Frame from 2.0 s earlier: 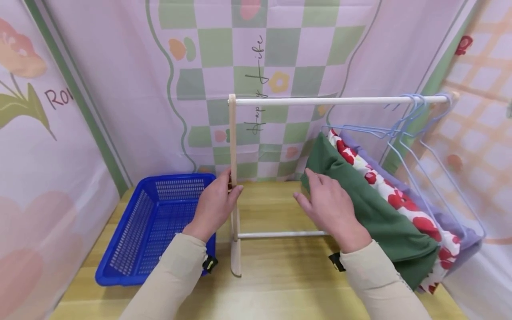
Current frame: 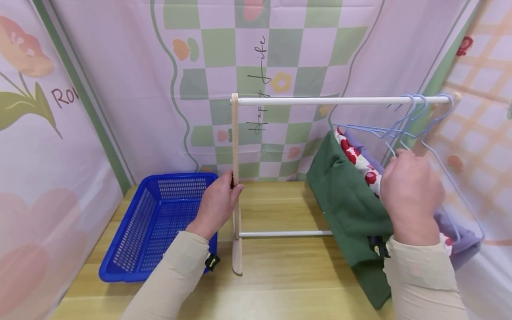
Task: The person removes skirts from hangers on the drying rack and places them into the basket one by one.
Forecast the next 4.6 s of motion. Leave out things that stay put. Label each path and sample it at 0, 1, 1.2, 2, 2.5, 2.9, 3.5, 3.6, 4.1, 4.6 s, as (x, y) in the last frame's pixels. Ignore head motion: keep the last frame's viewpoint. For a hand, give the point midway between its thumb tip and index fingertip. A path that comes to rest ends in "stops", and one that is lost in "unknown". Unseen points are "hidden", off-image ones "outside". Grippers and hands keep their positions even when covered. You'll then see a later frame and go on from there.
green skirt: (352, 212) (350, 211) (346, 211) (339, 214) (339, 215) (337, 215) (333, 215) (330, 215) stops
light blue wire hanger: (390, 147) (376, 145) (372, 145) (355, 144) (352, 143) (348, 143) (342, 143) (341, 143) (334, 144) (331, 144)
right hand: (408, 156) (394, 154) (390, 154) (376, 155) (372, 156) (368, 154) (359, 155) (358, 155) (353, 156) (347, 157)

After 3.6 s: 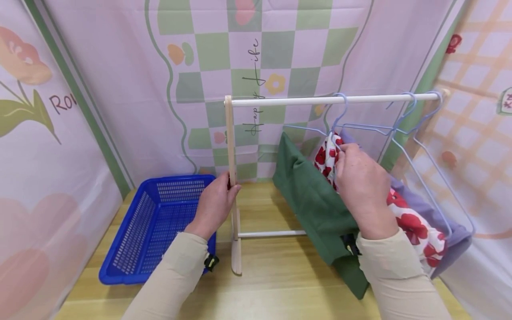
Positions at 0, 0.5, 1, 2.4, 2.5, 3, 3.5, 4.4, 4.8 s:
green skirt: (318, 209) (312, 209) (308, 208) (289, 205) (287, 205) (278, 204) (275, 208) (269, 216) (264, 219)
light blue wire hanger: (333, 141) (326, 142) (322, 143) (303, 145) (301, 145) (293, 144) (287, 144) (273, 145) (268, 145)
right hand: (351, 153) (346, 154) (341, 155) (321, 160) (320, 161) (311, 161) (300, 160) (286, 153) (281, 151)

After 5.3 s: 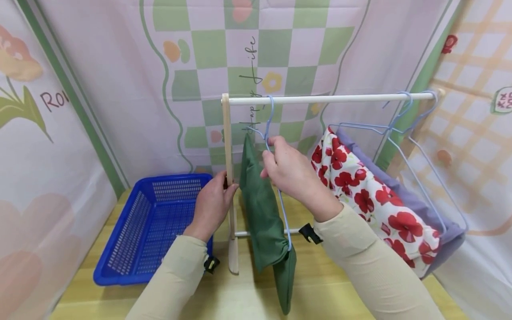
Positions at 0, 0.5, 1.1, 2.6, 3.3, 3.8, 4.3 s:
left hand: (246, 181) (245, 180) (241, 177) (258, 198) (260, 208) (260, 214) (256, 217)

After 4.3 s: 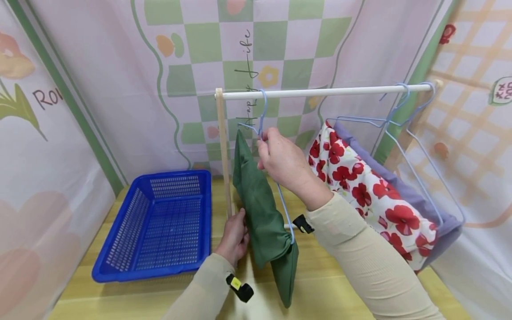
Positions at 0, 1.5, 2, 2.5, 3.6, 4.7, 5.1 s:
green skirt: (264, 214) (266, 215) (267, 215) (270, 217) (279, 222) (282, 222) (283, 221)
light blue wire hanger: (260, 136) (260, 136) (261, 133) (263, 134) (271, 133) (276, 133) (276, 133)
left hand: (254, 213) (253, 205) (254, 204) (256, 205) (264, 210) (271, 219) (272, 220)
right hand: (270, 141) (271, 137) (269, 140) (274, 140) (285, 139) (289, 140) (290, 140)

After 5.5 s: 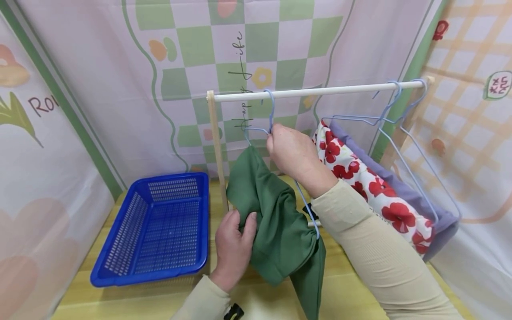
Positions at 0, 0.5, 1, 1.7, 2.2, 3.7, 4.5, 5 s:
green skirt: (276, 225) (273, 227) (269, 227) (261, 228) (251, 229) (232, 221) (221, 215) (217, 213)
left hand: (261, 221) (257, 215) (249, 212) (233, 207) (222, 204) (184, 191) (167, 181) (159, 174)

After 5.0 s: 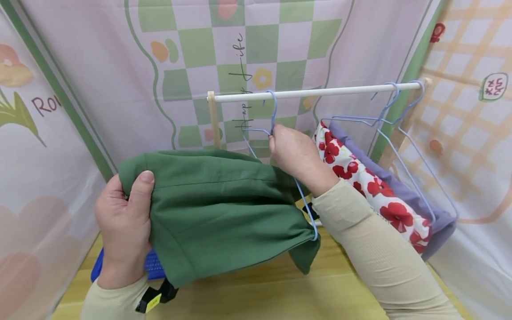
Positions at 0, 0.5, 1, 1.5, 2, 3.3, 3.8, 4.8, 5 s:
green skirt: (218, 212) (211, 208) (207, 206) (203, 202) (200, 197) (197, 195) (193, 195) (161, 204) (172, 216)
left hand: (161, 172) (151, 165) (142, 161) (134, 155) (132, 148) (124, 146) (118, 147) (128, 147) (141, 146)

